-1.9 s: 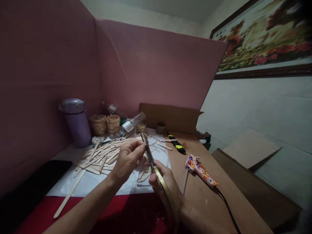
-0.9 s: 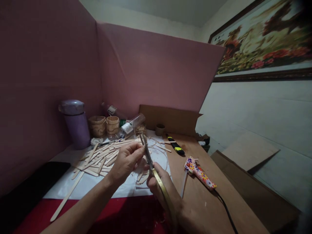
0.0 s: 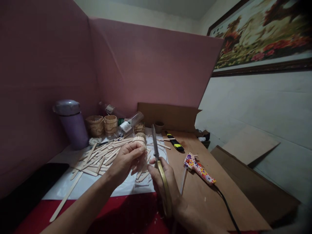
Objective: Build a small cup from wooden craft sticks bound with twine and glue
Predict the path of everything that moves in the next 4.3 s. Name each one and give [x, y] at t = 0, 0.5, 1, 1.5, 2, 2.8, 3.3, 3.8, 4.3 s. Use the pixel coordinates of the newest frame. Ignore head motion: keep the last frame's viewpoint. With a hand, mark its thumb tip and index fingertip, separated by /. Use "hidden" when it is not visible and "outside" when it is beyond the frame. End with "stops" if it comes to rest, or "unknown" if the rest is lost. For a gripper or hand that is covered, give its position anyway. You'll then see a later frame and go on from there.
gold-handled scissors: [158, 161] [173, 154] [170, 151] [174, 151] [173, 152] [151, 164] stops
small cut craft stick piece: [145, 148] [152, 159] [154, 163] [156, 162] [157, 161] [142, 144] stops
left hand: [147, 146]/[143, 156] [154, 155]/[148, 165] [159, 161]/[150, 172] [158, 161]/[154, 169] [159, 159]/[154, 167] [144, 144]/[141, 152] stops
right hand: [146, 164]/[151, 165] [157, 158]/[163, 150] [157, 158]/[161, 150] [159, 156]/[163, 148] [160, 154]/[163, 148] [152, 168]/[142, 167] [153, 170]/[142, 167] [151, 169]/[141, 166] [148, 171]/[143, 170]

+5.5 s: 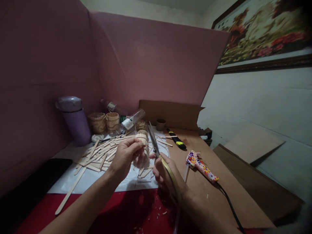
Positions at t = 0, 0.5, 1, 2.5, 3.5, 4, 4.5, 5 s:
gold-handled scissors: [159, 157] [153, 162] [153, 161] [153, 162] [162, 149] [165, 145] [162, 150] [156, 159]
small cut craft stick piece: [145, 145] [143, 141] [143, 142] [143, 141] [145, 145] [139, 139] [137, 137] [146, 141]
left hand: [146, 142]/[143, 148] [144, 140]/[142, 148] [145, 141]/[141, 149] [145, 141]/[140, 149] [148, 143]/[142, 150] [142, 140]/[138, 146] [140, 138]/[138, 144] [144, 147]/[147, 149]
right hand: [156, 156]/[150, 159] [155, 164]/[146, 167] [154, 163]/[146, 168] [153, 165]/[146, 170] unknown

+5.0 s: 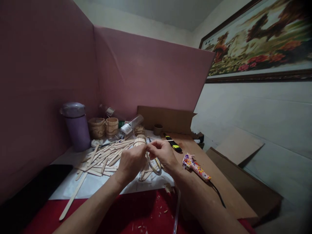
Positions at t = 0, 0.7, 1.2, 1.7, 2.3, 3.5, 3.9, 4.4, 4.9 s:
craft stick cup bound with twine: [140, 143] [142, 146] [148, 142] [153, 141] [157, 143] [152, 145] stops
small cut craft stick piece: [147, 145] [147, 149] [151, 144] [155, 141] [154, 145] [150, 149] stops
left hand: [145, 150]/[148, 153] [143, 146]/[136, 148] [141, 145]/[144, 145] [146, 143]/[149, 142] [151, 147]/[151, 143] [151, 149]/[147, 143] [150, 151]/[148, 142] [151, 150]/[148, 142] [148, 149]/[147, 143]
right hand: [145, 144]/[147, 148] [147, 147]/[149, 149] [151, 143]/[152, 146] [157, 141]/[157, 141] [153, 144]/[156, 147] [150, 146]/[152, 151] stops

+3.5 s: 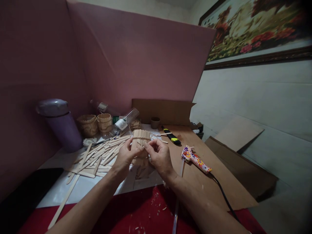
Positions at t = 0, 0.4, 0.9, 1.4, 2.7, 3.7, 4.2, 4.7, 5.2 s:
craft stick cup bound with twine: [141, 146] [141, 145] [141, 145] [140, 147] [140, 146] [125, 138] [134, 142] [135, 143] [144, 151]
floral hot glue gun: [195, 159] [195, 159] [195, 159] [195, 159] [195, 159] [195, 159] [192, 157] [204, 153] [192, 160]
left hand: [146, 146]/[142, 139] [144, 148]/[143, 138] [145, 147]/[143, 138] [143, 146]/[141, 140] [143, 146]/[142, 139] [129, 136]/[129, 130] [132, 138]/[138, 132] [135, 140]/[139, 134] [144, 146]/[150, 142]
right hand: [145, 143]/[147, 147] [145, 142]/[147, 147] [146, 143]/[147, 148] [145, 143]/[147, 146] [143, 144]/[146, 148] [147, 147]/[146, 152] [191, 162]/[191, 151] [202, 153]/[199, 152] [186, 170]/[193, 187]

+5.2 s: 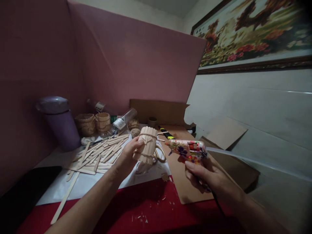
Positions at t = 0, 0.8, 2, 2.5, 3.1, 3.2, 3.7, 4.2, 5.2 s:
floral hot glue gun: [189, 150] [171, 152] [171, 152] [171, 152] [172, 153] [172, 153] [172, 151] [174, 151] [175, 151]
right hand: [184, 159]/[189, 175] [166, 161]/[177, 177] [166, 162]/[177, 177] [166, 162]/[175, 179] [166, 162]/[176, 179] [167, 161]/[178, 179] [168, 161]/[179, 179] stops

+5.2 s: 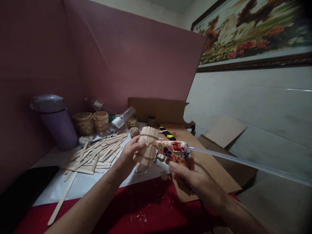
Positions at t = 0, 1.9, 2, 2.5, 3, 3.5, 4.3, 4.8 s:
craft stick cup bound with twine: [146, 146] [132, 134] [129, 131] [111, 129] [118, 131] [139, 141] [144, 144] [145, 144]
floral hot glue gun: [175, 150] [183, 150] [182, 149] [189, 153] stops
small cut craft stick piece: hidden hidden hidden hidden [136, 151] [147, 138] [148, 142] [148, 144]
left hand: [146, 142]/[150, 136] [130, 131]/[135, 127] [126, 129]/[131, 125] [108, 125]/[109, 121] [116, 128]/[119, 125] [139, 137]/[143, 135] [145, 141]/[146, 136] [148, 144]/[144, 134]
right hand: [168, 160]/[180, 178] [185, 152]/[184, 148] [180, 150]/[180, 149] [140, 154]/[137, 156] [139, 152]/[138, 153] [148, 138]/[149, 139] [149, 142]/[150, 144] [149, 142]/[151, 144]

